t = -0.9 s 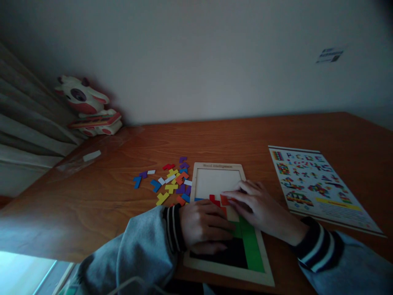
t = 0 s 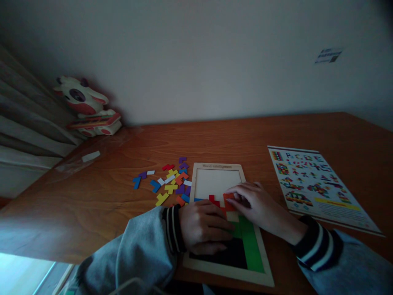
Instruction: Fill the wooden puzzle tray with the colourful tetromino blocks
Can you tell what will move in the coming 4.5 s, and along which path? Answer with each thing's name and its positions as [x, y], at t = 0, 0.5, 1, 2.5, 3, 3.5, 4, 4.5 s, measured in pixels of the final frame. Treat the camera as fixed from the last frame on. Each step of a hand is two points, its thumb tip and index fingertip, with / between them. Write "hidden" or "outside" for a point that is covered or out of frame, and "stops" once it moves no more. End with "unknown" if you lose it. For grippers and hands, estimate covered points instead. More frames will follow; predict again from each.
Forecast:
orange notched puzzle block: [229, 202] [230, 212] stops
right hand: [230, 200]/[226, 196] [230, 197]/[232, 202] [232, 194]/[235, 204] [237, 212]/[229, 199] [240, 221]/[230, 199] [245, 240]/[228, 200] [244, 234]/[230, 199] [240, 221]/[230, 198]

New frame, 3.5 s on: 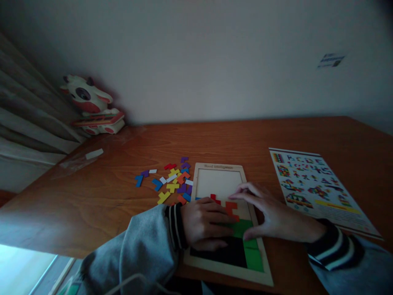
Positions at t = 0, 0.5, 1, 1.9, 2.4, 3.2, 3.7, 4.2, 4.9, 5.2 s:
yellow puzzle block: [187, 197] [187, 197] [187, 197] [187, 197] [187, 197] [185, 208] [186, 200] [187, 190] [223, 199] [245, 190]
left hand: [229, 248]/[233, 234] [228, 248]/[233, 234] [229, 247]/[233, 235] [204, 203]/[211, 194] [177, 188]/[189, 178] [186, 211]/[194, 183] [182, 207]/[187, 198] [181, 195]/[190, 192] [216, 205]/[218, 197] [220, 214]/[226, 207]
right hand: [246, 240]/[230, 200] [244, 233]/[231, 199] [241, 221]/[231, 198] [238, 196]/[233, 194] [246, 188]/[241, 184] [245, 189]/[240, 185] [244, 190]/[239, 186] [244, 190]/[239, 186] [227, 207]/[225, 202] [248, 195]/[247, 191]

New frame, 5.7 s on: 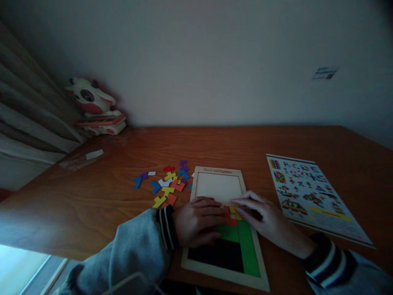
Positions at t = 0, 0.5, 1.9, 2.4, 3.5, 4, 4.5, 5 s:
left hand: [221, 239]/[231, 222] [221, 239]/[229, 223] [220, 238]/[228, 223] [221, 239]/[228, 224] [219, 237]/[227, 227] [207, 211]/[213, 205] [188, 181]/[188, 169] [184, 180]/[187, 173]
right hand: [238, 210]/[230, 204] [237, 210]/[240, 207] [239, 207]/[237, 207] [241, 209]/[235, 205] [236, 216]/[233, 211] [238, 205]/[237, 206] stops

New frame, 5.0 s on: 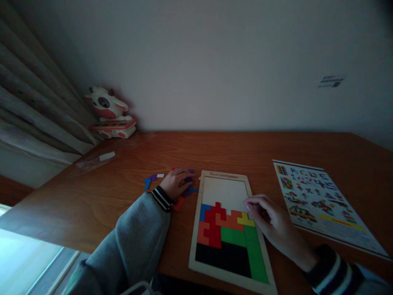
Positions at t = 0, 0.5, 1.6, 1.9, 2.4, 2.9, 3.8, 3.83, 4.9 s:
blue puzzle block: [189, 180] [188, 188] hidden hidden [217, 208] [246, 201] [243, 210] [243, 209] [240, 209]
left hand: [191, 182]/[194, 176] [191, 180]/[191, 176] [187, 182]/[191, 179] [188, 180]/[192, 178] [214, 211]/[218, 208] [217, 222]/[225, 219] [200, 192]/[205, 189] [198, 190]/[203, 188] [173, 198]/[175, 171]
right hand: [248, 207]/[246, 207] [248, 208]/[246, 208] [248, 208]/[245, 209] [249, 207]/[246, 208] [235, 219]/[229, 208] [249, 203]/[245, 201] [242, 211]/[243, 205] [242, 212]/[243, 204] [245, 209]/[242, 205]

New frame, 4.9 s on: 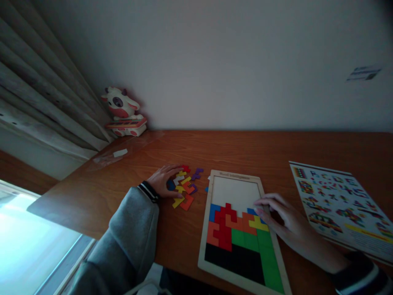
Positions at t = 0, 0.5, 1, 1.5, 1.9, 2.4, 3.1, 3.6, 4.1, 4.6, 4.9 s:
orange branched puzzle block: [189, 188] [189, 188] [191, 187] [194, 186] [201, 178] [220, 199] stops
left hand: [182, 196]/[185, 169] [188, 194]/[192, 180] [195, 188]/[198, 182] [195, 189]/[200, 183] [197, 180]/[201, 175] [216, 191]/[216, 191] [223, 219]/[229, 207] [226, 232]/[235, 220] [225, 227]/[234, 218] [206, 191]/[213, 186] [192, 179]/[188, 171]

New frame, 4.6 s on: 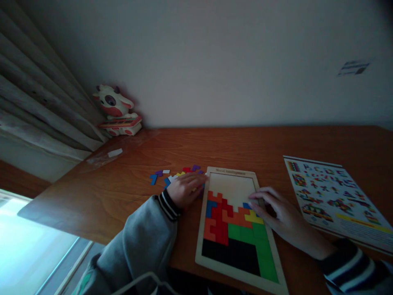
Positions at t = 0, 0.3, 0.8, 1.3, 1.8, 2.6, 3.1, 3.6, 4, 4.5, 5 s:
yellow branched puzzle block: [182, 175] [182, 175] [195, 181] [216, 191] [211, 208] [225, 206] [238, 185] [233, 197] [233, 198] [237, 197] [236, 198]
left hand: [203, 188]/[209, 182] [188, 176]/[185, 169] [184, 172]/[186, 168] [207, 187]/[213, 183] [217, 198]/[223, 193] [221, 217]/[226, 203] [219, 207]/[224, 201] [220, 211]/[226, 205] stops
right hand: [253, 205]/[250, 201] [253, 205]/[250, 201] [253, 204]/[250, 201] [241, 197]/[237, 191] [234, 205]/[233, 197] [232, 207]/[227, 200] [239, 189]/[235, 186] [240, 206]/[232, 198] [240, 207]/[231, 203] [234, 200]/[230, 193] [233, 201]/[231, 196]

